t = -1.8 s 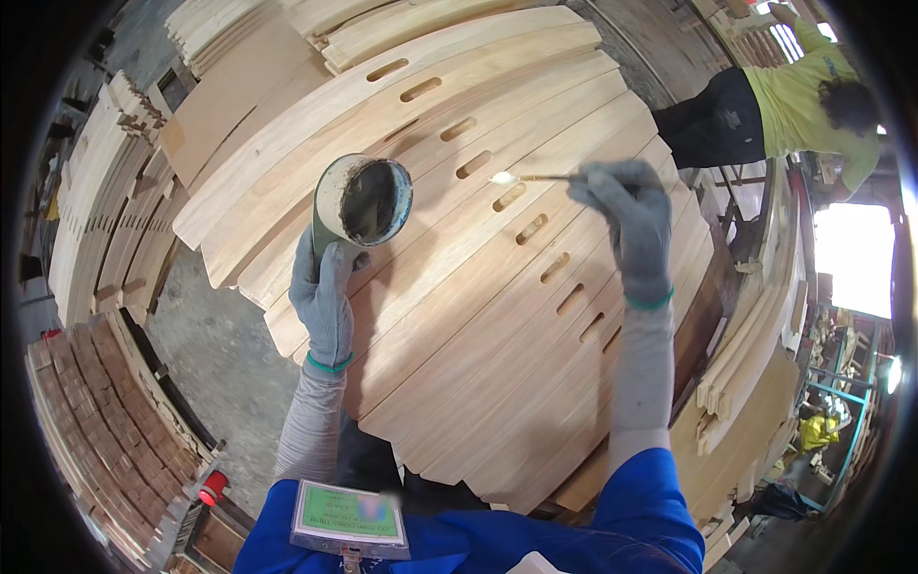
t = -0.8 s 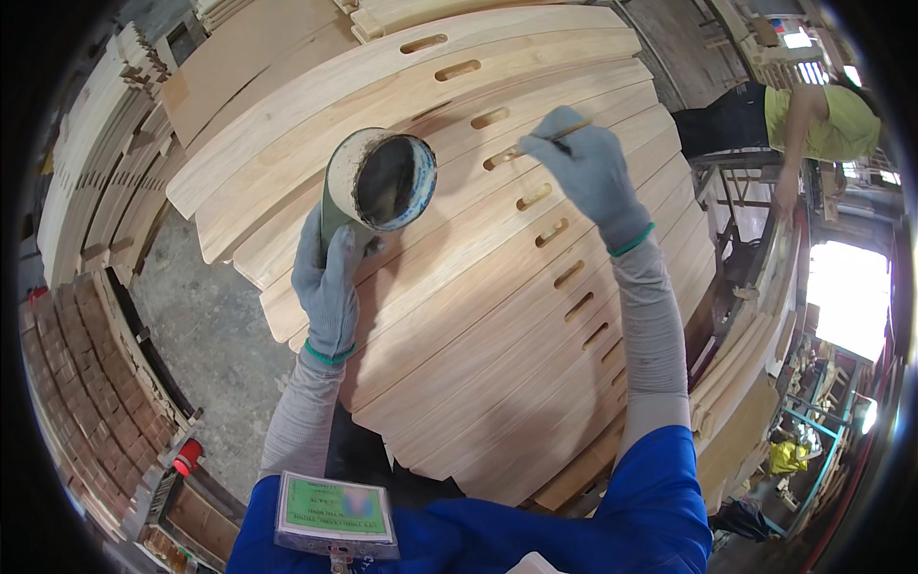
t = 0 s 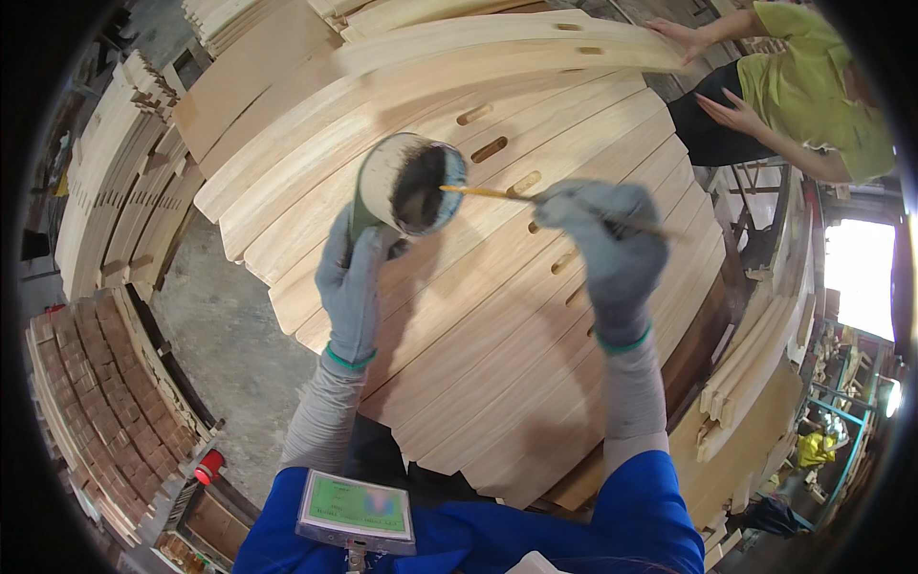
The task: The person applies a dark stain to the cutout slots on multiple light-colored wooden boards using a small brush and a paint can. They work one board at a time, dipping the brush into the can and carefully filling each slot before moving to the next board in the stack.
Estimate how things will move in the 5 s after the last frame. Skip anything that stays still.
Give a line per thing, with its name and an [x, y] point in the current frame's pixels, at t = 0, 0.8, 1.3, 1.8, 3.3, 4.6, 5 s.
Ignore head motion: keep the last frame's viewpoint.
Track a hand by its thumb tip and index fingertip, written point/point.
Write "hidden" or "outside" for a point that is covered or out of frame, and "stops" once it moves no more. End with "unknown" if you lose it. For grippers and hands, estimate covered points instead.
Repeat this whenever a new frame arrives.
small paint can with green sheet: [410, 185] [425, 173] [416, 163] [361, 100] [368, 108] [418, 173] [405, 190]
small thin paintbrush: [562, 205] [494, 328] [494, 273] [542, 120] [557, 90] [598, 295] [533, 326]
left hand: [370, 233]/[364, 199] [371, 232]/[359, 185] [349, 208]/[347, 161] [336, 143]/[331, 119] [331, 147]/[332, 126] [357, 231]/[349, 181] [341, 235]/[336, 187]
right hand: [553, 204]/[563, 197] [505, 349]/[513, 349] [506, 290]/[528, 292] [571, 126]/[577, 125] [564, 91]/[569, 81] [569, 295]/[594, 293] [521, 335]/[542, 333]

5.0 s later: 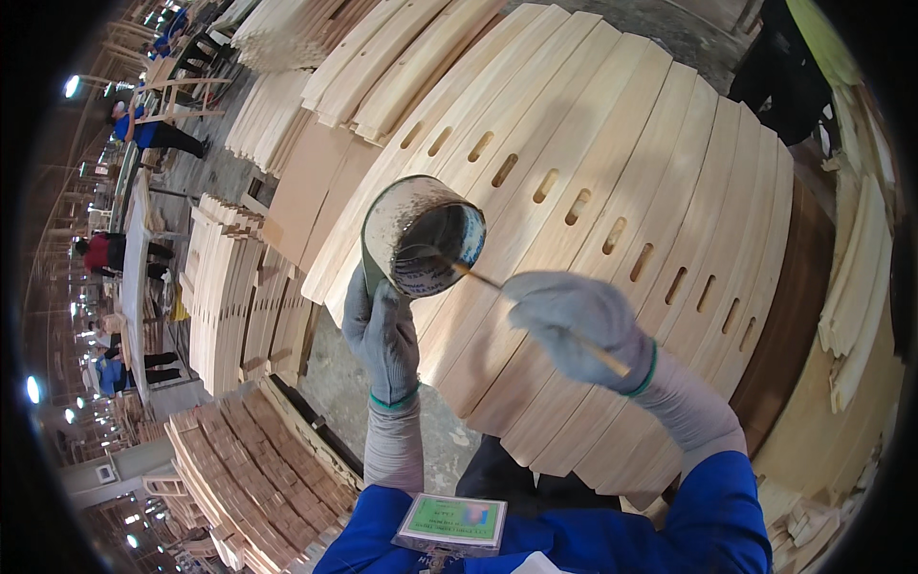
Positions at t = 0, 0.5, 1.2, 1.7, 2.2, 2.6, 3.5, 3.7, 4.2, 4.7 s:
small paint can with green sheet: [422, 237] [463, 233] [441, 228] [427, 234] [414, 239] [394, 242] [351, 230] [358, 231] [360, 220] [391, 182]
small thin paintbrush: [525, 306] [577, 219] [537, 288] [546, 293] [497, 340] [497, 280] [397, 339] [408, 306] [442, 290] [490, 113]
left hand: [384, 284]/[374, 253] [412, 275]/[402, 240] [407, 283]/[388, 253] [394, 292]/[376, 261] [387, 299]/[364, 270] [355, 299]/[337, 266] [329, 285]/[310, 255] [327, 284]/[312, 252] [332, 271]/[322, 242] [372, 225]/[374, 208]
right hand: [524, 316]/[527, 309] [546, 221]/[555, 209] [531, 294]/[539, 291] [552, 307]/[560, 309] [507, 343]/[501, 340] [484, 292]/[495, 289] [411, 365]/[404, 363] [415, 320]/[413, 322] [465, 304]/[475, 292] [509, 101]/[505, 92]

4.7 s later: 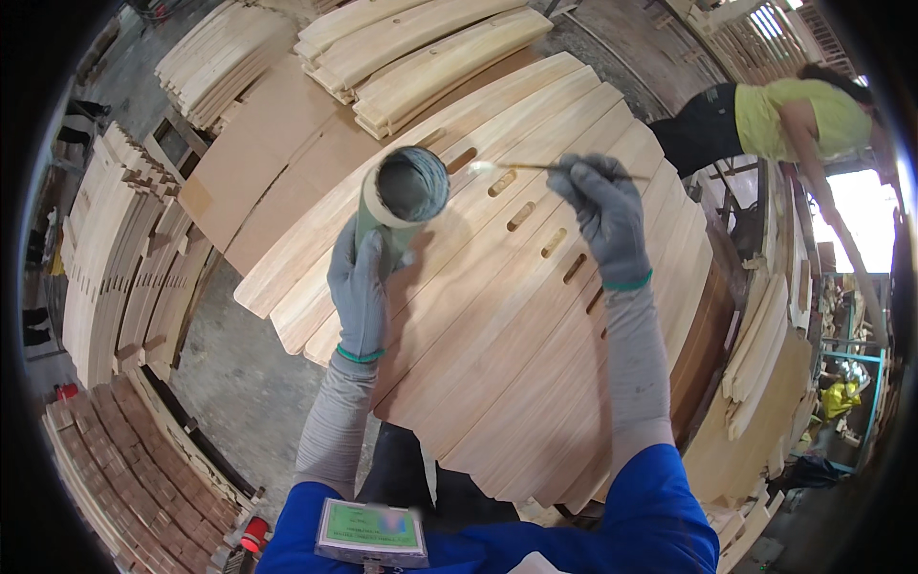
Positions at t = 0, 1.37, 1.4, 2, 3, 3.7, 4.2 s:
small paint can with green sheet: [406, 191] [373, 185] [374, 185] [380, 178] [540, 496] [589, 552] outside
small thin paintbrush: [559, 169] [498, 133] [503, 128] [551, 127] outside outside outside
left hand: [371, 237]/[368, 214] [352, 238]/[336, 215] [353, 238]/[337, 215] [364, 229]/[350, 206] [486, 504]/[484, 481] [603, 560]/[610, 541] outside
right hand: [587, 169]/[585, 158] [483, 134]/[489, 130] [490, 131]/[495, 127] [548, 125]/[550, 119] outside outside outside

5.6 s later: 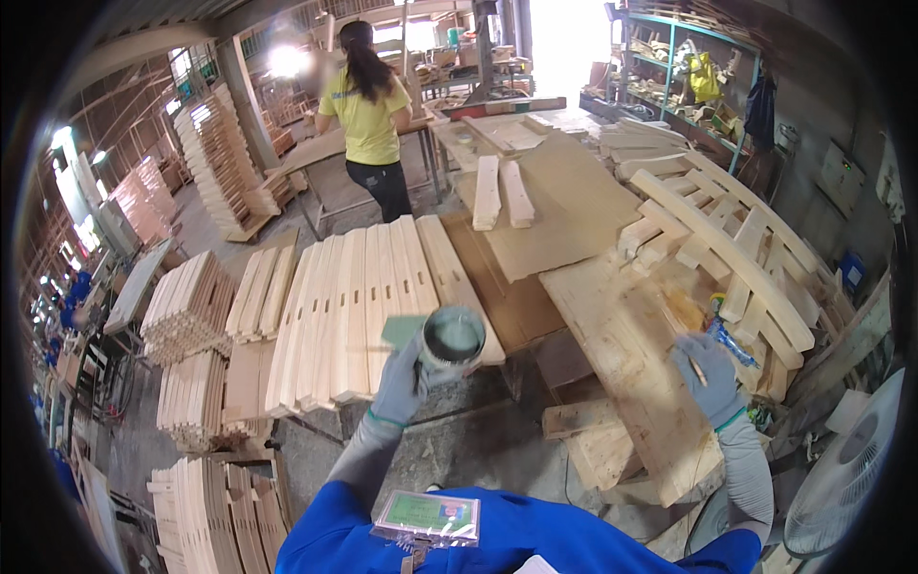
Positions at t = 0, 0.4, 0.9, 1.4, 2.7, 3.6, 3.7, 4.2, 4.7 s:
small paint can with green sheet: [449, 342] [424, 329] [349, 303] [371, 328] [403, 299] [390, 279] [390, 273] [391, 263] [386, 261]
small thin paintbrush: [387, 349] [347, 299] [272, 327] [301, 315] [316, 252] [289, 247] [286, 242] [283, 235] [288, 293]
flat wooden stirring stick: [697, 370] [456, 379] [400, 368] [389, 316] [422, 377] [456, 339] [430, 352] [435, 333] [435, 340]
left hand: [429, 349]/[438, 330] [387, 306]/[408, 300] [309, 309]/[316, 292] [338, 313]/[355, 306] [374, 275]/[384, 268] [349, 259]/[363, 251] [345, 250]/[358, 240] [353, 246]/[361, 238] [333, 267]/[336, 254]
right hand: [677, 359]/[684, 343] [495, 413]/[485, 406] [419, 389]/[399, 369] [399, 310]/[395, 298] [432, 384]/[408, 368] [451, 366]/[430, 352] [447, 367]/[435, 355] [462, 351]/[438, 335] [426, 362]/[434, 343]

